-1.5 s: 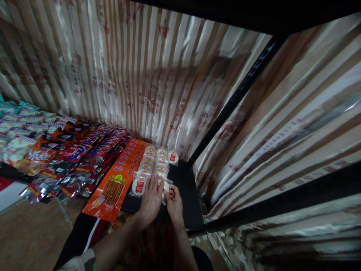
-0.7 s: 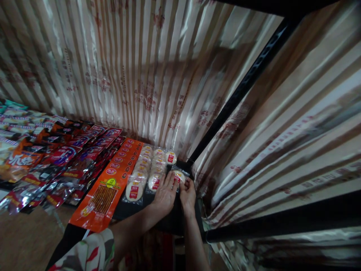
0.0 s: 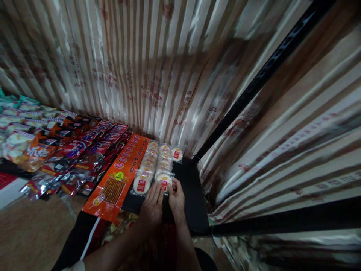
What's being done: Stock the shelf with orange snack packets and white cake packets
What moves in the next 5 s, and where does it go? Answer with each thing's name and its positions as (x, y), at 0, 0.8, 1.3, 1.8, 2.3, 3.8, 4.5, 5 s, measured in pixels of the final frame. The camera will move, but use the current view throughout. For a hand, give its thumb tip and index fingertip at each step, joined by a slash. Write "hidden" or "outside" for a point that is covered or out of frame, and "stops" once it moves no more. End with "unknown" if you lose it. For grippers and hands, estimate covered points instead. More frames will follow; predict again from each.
round white cake packet with red label: (177, 154) (177, 154) (177, 154) (177, 154) (188, 166) (162, 179) (166, 170) (167, 169)
left hand: (159, 202)/(165, 187) (159, 201)/(165, 187) (165, 202)/(166, 188) (165, 202)/(167, 186) (164, 203)/(166, 187) (142, 193)/(135, 179) (149, 179)/(148, 169) (149, 177)/(147, 166)
right hand: (170, 183)/(170, 179) (169, 182)/(171, 178) (181, 163)/(183, 162) (181, 158)/(182, 157) (191, 170)/(193, 170) (158, 186)/(161, 176) (160, 177)/(161, 168) (160, 177)/(162, 168)

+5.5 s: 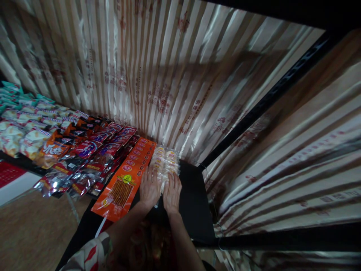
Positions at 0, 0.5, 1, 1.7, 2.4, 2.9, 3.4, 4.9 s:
round white cake packet with red label: (172, 175) (172, 175) (168, 182) stops
left hand: (158, 180)/(156, 170) (158, 181)/(156, 170) (159, 181)/(158, 170) (145, 246)/(153, 242) (127, 261)/(126, 260) (132, 251)/(135, 237) (133, 249)/(135, 248) (140, 236)/(139, 237)
right hand: (168, 184)/(169, 174) (165, 183)/(169, 174) (165, 184)/(170, 174) (151, 241)/(147, 228) (137, 261)/(134, 255) (141, 241)/(138, 237) (144, 243)/(141, 239) (152, 241)/(150, 234)

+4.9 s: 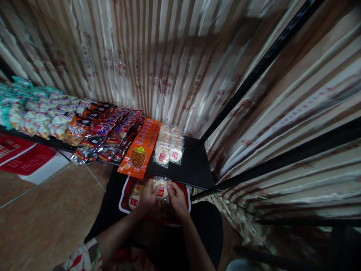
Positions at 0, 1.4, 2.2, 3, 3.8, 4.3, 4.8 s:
round white cake packet with red label: (161, 190) (182, 168) (174, 161) (175, 160) stops
left hand: (157, 186)/(157, 187) (165, 170)/(171, 161) (164, 168)/(168, 158) (166, 168)/(170, 158) (164, 173)/(168, 164) (156, 204)/(158, 198) (151, 206)/(150, 205)
right hand: (167, 186)/(165, 184) (188, 169)/(187, 167) (182, 161)/(182, 159) (178, 161)/(183, 156) (177, 167)/(181, 161) (162, 196)/(159, 196) (157, 201)/(156, 204)

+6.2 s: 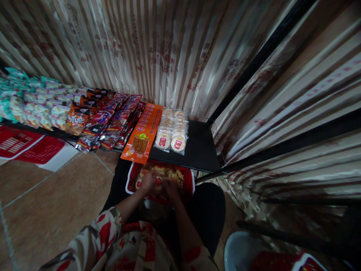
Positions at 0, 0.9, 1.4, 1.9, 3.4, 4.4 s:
round white cake packet with red label: (159, 181) (161, 181) (163, 182) (163, 181) (163, 176) (162, 156)
left hand: (153, 176)/(157, 175) (159, 174)/(163, 175) (156, 178)/(156, 173) (157, 178)/(158, 174) (157, 170)/(159, 169) (156, 157)/(156, 149)

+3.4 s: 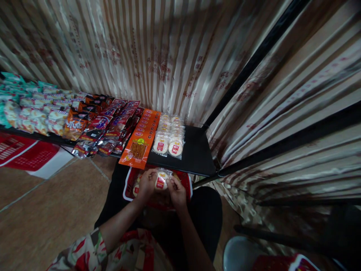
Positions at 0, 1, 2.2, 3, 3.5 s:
round white cake packet with red label: (161, 181) (161, 160) (160, 152) stops
left hand: (155, 175)/(157, 173) (155, 162)/(154, 153) (156, 159)/(156, 151) (157, 161)/(160, 154) (157, 165)/(162, 156)
right hand: (167, 180)/(167, 178) (166, 162)/(167, 158) (167, 157)/(169, 149) (166, 160)/(164, 153) (166, 161)/(164, 153)

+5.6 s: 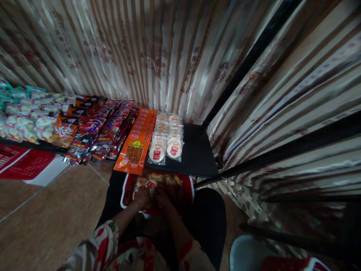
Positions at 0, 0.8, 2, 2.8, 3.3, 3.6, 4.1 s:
round white cake packet with red label: (151, 185) (157, 187) (158, 190) (160, 191) (162, 192) (163, 193) (163, 190)
left hand: (148, 196)/(149, 191) (155, 197)/(158, 198) (153, 191)/(155, 186) (153, 192)/(156, 190) (156, 195)/(156, 194) unknown
right hand: (152, 193)/(151, 190) (163, 191)/(159, 188) (168, 192)/(162, 183) (168, 188)/(161, 182) (167, 184)/(161, 183) (168, 183)/(162, 183) (165, 181)/(163, 176)

